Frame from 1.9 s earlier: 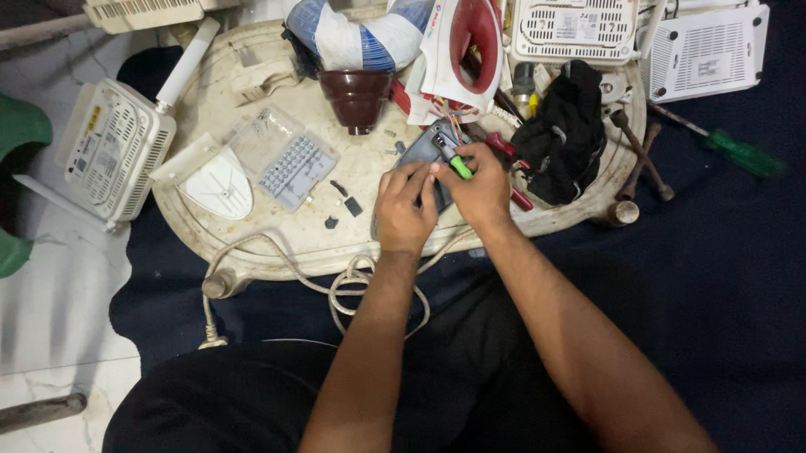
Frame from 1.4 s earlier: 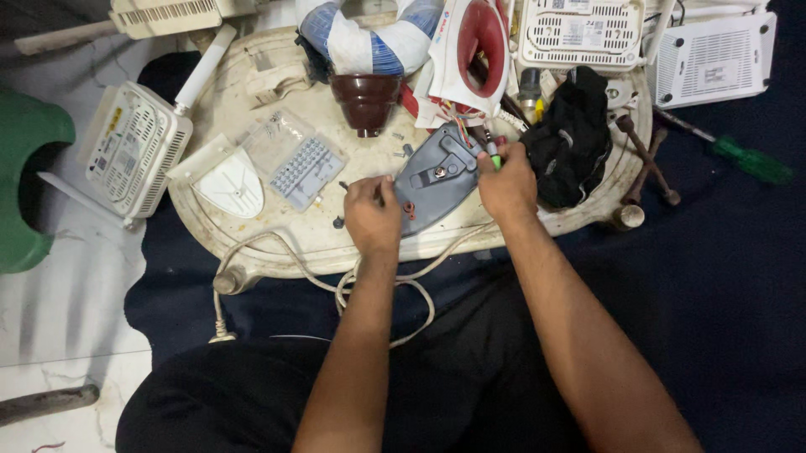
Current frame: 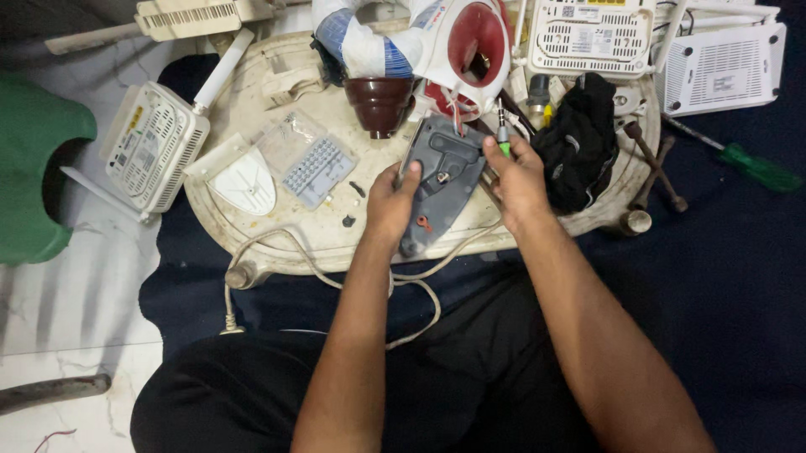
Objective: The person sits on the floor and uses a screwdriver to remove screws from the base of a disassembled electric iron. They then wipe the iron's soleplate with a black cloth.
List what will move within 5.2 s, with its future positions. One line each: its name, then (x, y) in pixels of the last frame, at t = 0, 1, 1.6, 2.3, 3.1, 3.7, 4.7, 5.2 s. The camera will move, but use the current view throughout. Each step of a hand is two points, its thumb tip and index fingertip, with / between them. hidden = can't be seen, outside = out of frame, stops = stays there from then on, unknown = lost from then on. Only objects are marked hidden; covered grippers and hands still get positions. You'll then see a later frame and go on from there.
small green-handled precision screwdriver: (504, 141) (469, 153) (464, 163) (463, 165) (460, 166) (464, 164) (470, 169) (466, 176)
grey iron base with soleplate: (438, 182) (436, 232) (426, 237) (428, 238) (426, 235) (440, 239) stops
left hand: (417, 168)/(410, 166) (424, 212)/(396, 184) (399, 180)/(399, 183) (396, 195)/(392, 174) (355, 223)/(341, 200) (437, 200)/(431, 180) (443, 209)/(432, 185) (442, 209)/(432, 185)
right hand: (489, 142)/(492, 143) (462, 171)/(453, 169) (448, 170)/(452, 177) (445, 169)/(446, 167) (445, 174)/(453, 168) (449, 176)/(449, 186) (454, 187)/(453, 175) (453, 193)/(456, 180)

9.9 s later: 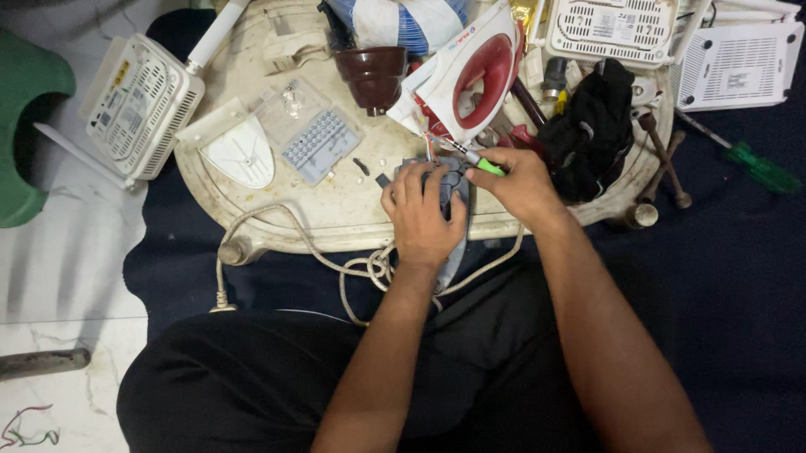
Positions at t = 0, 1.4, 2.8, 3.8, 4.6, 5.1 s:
small green-handled precision screwdriver: (482, 162) (478, 152) (493, 147) (483, 148) (461, 168) (454, 173)
left hand: (456, 196)/(444, 166) (416, 174)/(397, 161) (389, 169)/(393, 163) (408, 147)/(410, 140) (412, 179)/(396, 152) (410, 187)/(417, 168)
right hand: (469, 175)/(473, 157) (464, 165)/(459, 163) (482, 157)/(476, 159) (475, 156)/(479, 157) (447, 175)/(454, 154) (443, 185)/(443, 160)

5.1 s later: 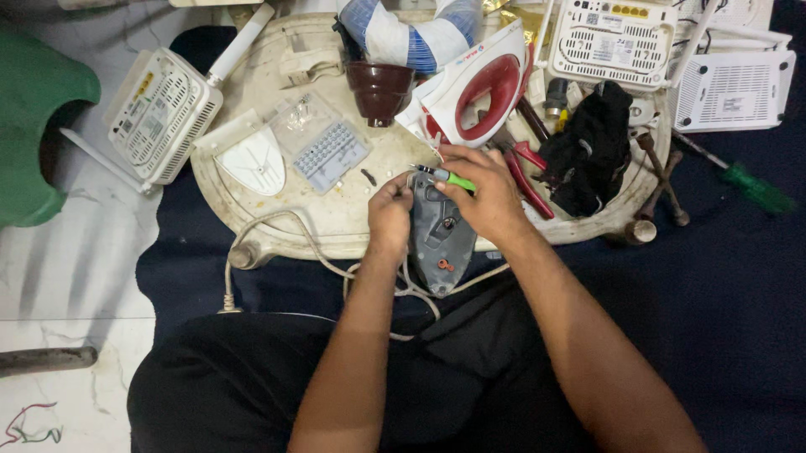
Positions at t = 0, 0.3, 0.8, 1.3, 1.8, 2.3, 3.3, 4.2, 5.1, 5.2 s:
small green-handled precision screwdriver: (452, 179) (452, 176) (448, 179) (445, 180) (456, 181) (450, 182) (486, 190) (445, 171) (458, 173) (446, 168)
left hand: (411, 192)/(418, 175) (413, 189)/(416, 172) (419, 187)/(421, 170) (430, 188)/(432, 182) (451, 202)/(440, 180) (442, 193)/(431, 171) (441, 189)/(432, 163) (446, 186)/(443, 167) stops
right hand: (442, 189)/(443, 166) (442, 187)/(443, 165) (443, 191)/(441, 168) (443, 190)/(442, 172) (455, 192)/(460, 178) (443, 190)/(442, 167) (469, 188)/(473, 178) (446, 180)/(442, 146) (441, 163)/(446, 150) (448, 164)/(445, 138)

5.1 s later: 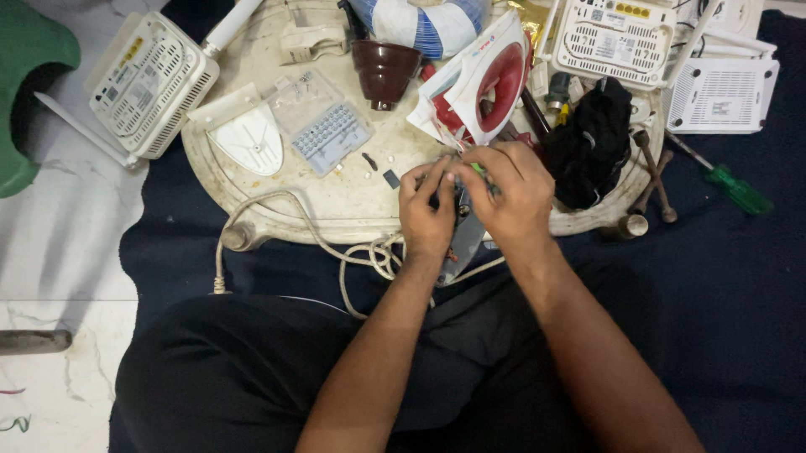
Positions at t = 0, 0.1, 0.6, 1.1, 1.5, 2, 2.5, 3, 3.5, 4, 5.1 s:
small green-handled precision screwdriver: (476, 167) (464, 162) (457, 163) (466, 164) (460, 165) (469, 158) (469, 162) (464, 155) (465, 154) (460, 158) (468, 155)
right hand: (458, 157)/(466, 144) (465, 159)/(466, 131) (467, 168)/(465, 142) (457, 167)/(463, 145) (466, 170)/(454, 138) (453, 159)/(463, 135) (473, 149)/(480, 134) (473, 161)/(474, 134) (473, 156)/(473, 125) (469, 167)/(464, 134) (460, 157)/(476, 140)

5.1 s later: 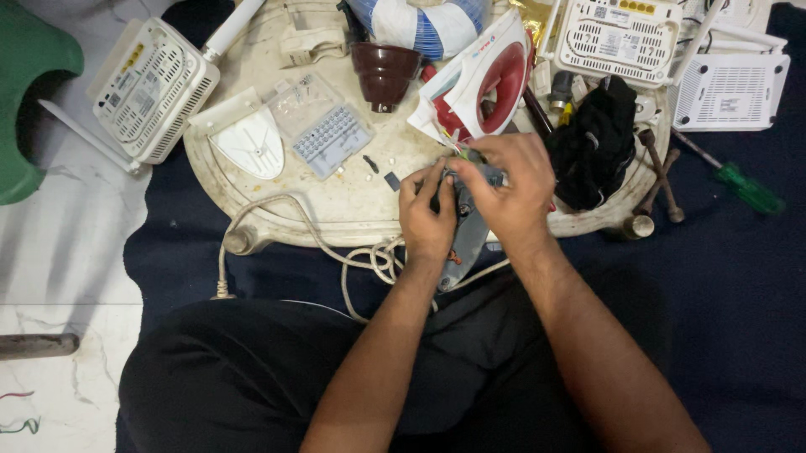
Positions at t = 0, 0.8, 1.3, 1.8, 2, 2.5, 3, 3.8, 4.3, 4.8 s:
small green-handled precision screwdriver: (466, 156) (474, 150) (437, 171) (438, 216) (433, 226) (468, 157) (475, 151) (477, 152) (466, 186) (473, 197)
grey iron base with soleplate: (465, 226) (464, 223) (465, 226) (459, 261) (467, 211) (467, 223) (466, 222) (461, 222) (443, 231) (432, 232)
left hand: (449, 180)/(443, 159) (447, 180)/(433, 160) (449, 182)/(441, 160) (454, 192)/(447, 173) (454, 195)/(444, 162) (450, 179)/(438, 158) (450, 180)/(436, 160) (445, 181)/(421, 152) (411, 193)/(395, 163) (398, 201)/(383, 174)
right hand: (458, 158)/(474, 142) (477, 143)/(479, 111) (474, 151)/(466, 136) (452, 215)/(420, 191) (446, 240)/(415, 217) (466, 165)/(468, 134) (481, 155)/(482, 127) (474, 156)/(483, 131) (468, 196)/(468, 171) (463, 198)/(469, 180)

